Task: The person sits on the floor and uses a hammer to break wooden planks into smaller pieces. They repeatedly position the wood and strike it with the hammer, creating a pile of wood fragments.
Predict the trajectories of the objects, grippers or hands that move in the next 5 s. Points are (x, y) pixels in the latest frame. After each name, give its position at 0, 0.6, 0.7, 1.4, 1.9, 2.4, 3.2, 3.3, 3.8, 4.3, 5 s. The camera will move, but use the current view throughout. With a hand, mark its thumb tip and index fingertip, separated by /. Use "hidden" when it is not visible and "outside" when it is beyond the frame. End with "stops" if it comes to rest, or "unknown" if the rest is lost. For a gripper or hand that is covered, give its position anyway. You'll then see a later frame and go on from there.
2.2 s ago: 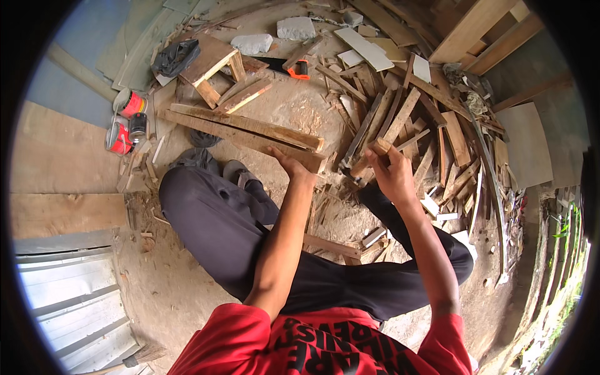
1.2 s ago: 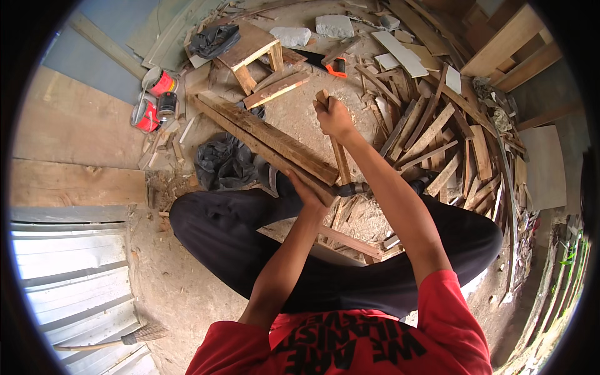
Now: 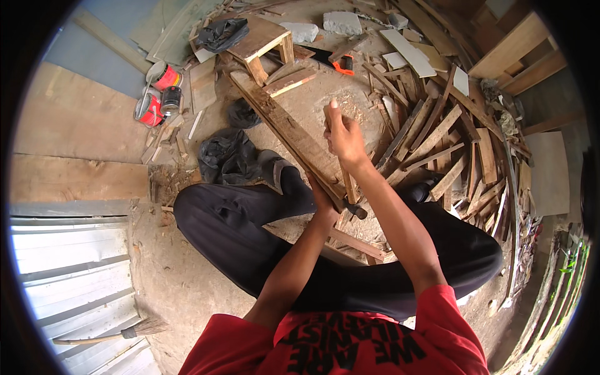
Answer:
claw hammer with wooden handle: (346, 171) (354, 178) (357, 171) (423, 167) (470, 174) (490, 152) (476, 1) outside hidden hidden (353, 20)
long rough wooden plank with nails: (289, 136) (296, 135) (297, 131) (340, 137) (392, 150) (382, 122) (380, 99) (370, 97) (346, 83) (332, 99) (328, 66)
left hand: (308, 172)/(329, 162) (309, 170)/(315, 175) (306, 167)/(311, 172) (334, 160)/(335, 166) (341, 165)/(329, 152) (359, 130)/(358, 102) (378, 118)/(351, 103) (373, 116)/(347, 103) (354, 91)/(332, 88) (319, 116)/(310, 117) (309, 82)/(307, 89)
right hand: (335, 103)/(326, 129) (336, 131)/(341, 152) (342, 134)/(346, 153) (406, 132)/(405, 141) (452, 152)/(455, 161) (462, 142)/(466, 143) outside outside (357, 9)/(367, 13) (353, 41)/(355, 46) (344, 32)/(348, 35)

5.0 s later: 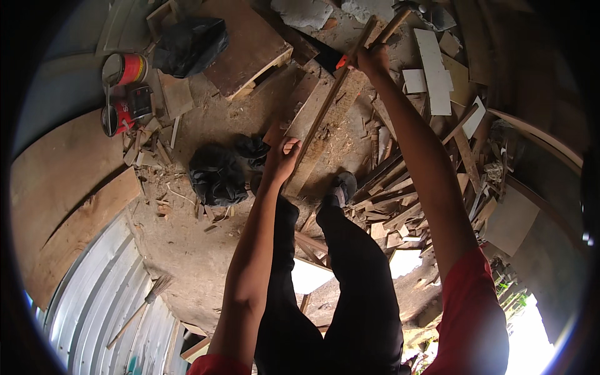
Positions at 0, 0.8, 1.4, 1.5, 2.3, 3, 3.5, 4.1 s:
claw hammer with wooden handle: (386, 33) (387, 43) (384, 47) (384, 47) (377, 44) (375, 46) (371, 41) (353, 28)
long rough wooden plank with nails: (328, 111) (340, 106) (335, 108) (335, 109) (355, 88) (345, 98) (343, 98) (325, 86)
left hand: (301, 142)/(299, 140) (310, 133)/(309, 132) (289, 122)/(288, 122) (290, 124)/(289, 124) (345, 18)/(338, 21) (370, 12)/(364, 29) (348, 64)/(336, 57) (337, 93)/(321, 78)
right hand: (367, 49)/(370, 52) (387, 41)/(379, 60) (372, 58)/(369, 71) (371, 57)/(369, 71) (366, 37)/(366, 49) (366, 47)/(360, 61) (361, 38)/(357, 54) (346, 31)/(352, 49)

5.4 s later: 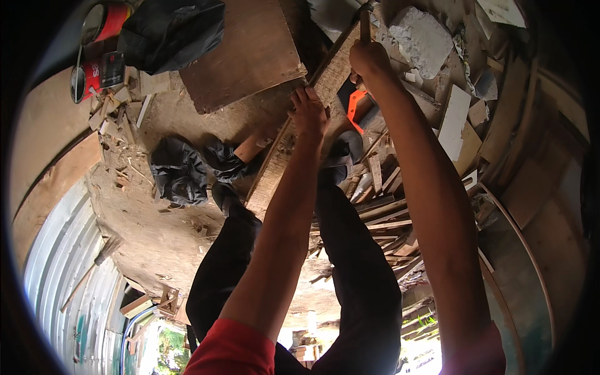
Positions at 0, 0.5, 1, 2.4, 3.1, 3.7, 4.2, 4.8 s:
claw hammer with wooden handle: (365, 39) (378, 44) (366, 46) (381, 38) (405, 28) (434, 18) (402, 38) (386, 85)
long rough wooden plank with nails: (300, 117) (302, 116) (306, 119) (319, 104) (325, 104) (318, 115) (316, 104) (311, 129)
left hand: (326, 108)/(308, 93) (324, 108)/(307, 89) (326, 110)/(308, 91) (367, 22)/(371, 40) (403, 10)/(394, 16) (394, 23)/(386, 12) (362, 79)/(348, 50) (375, 96)/(365, 65)
right hand: (348, 51)/(352, 57) (359, 48)/(360, 61) (349, 58)/(356, 54) (367, 68)/(358, 73) (430, 23)/(409, 35) outside/(454, 8) (443, 56)/(416, 58) (403, 147)/(388, 136)

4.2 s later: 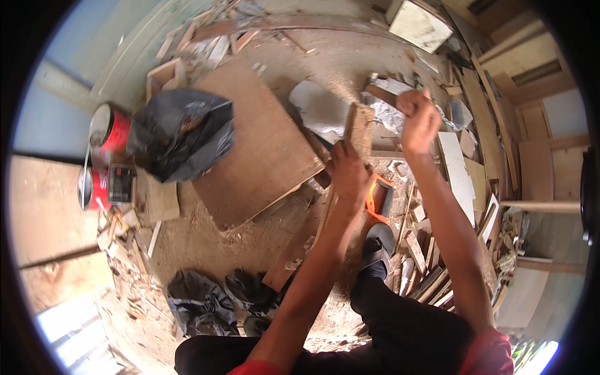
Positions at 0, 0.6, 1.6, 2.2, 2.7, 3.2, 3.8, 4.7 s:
claw hammer with wooden handle: (389, 97) (405, 131) (393, 193) (378, 182) (408, 171) (407, 144) (433, 146) (425, 144)
long rough wooden plank with nails: (336, 206) (341, 231) (363, 202) (355, 215) (339, 206) (348, 201) (371, 197) (357, 208)
left hand: (368, 164)/(347, 140) (391, 168)/(371, 140) (371, 97)/(372, 109) (390, 152)/(364, 119) (364, 142)/(339, 115) (364, 147)/(348, 126) (383, 155)/(372, 129) (372, 160)/(360, 141)
right hand: (425, 93)/(408, 109) (450, 173)/(427, 181) (408, 192)/(397, 185) (368, 178)/(365, 176) (404, 167)/(399, 168) (410, 149)/(401, 148) (434, 160)/(431, 148) (428, 160)/(425, 153)

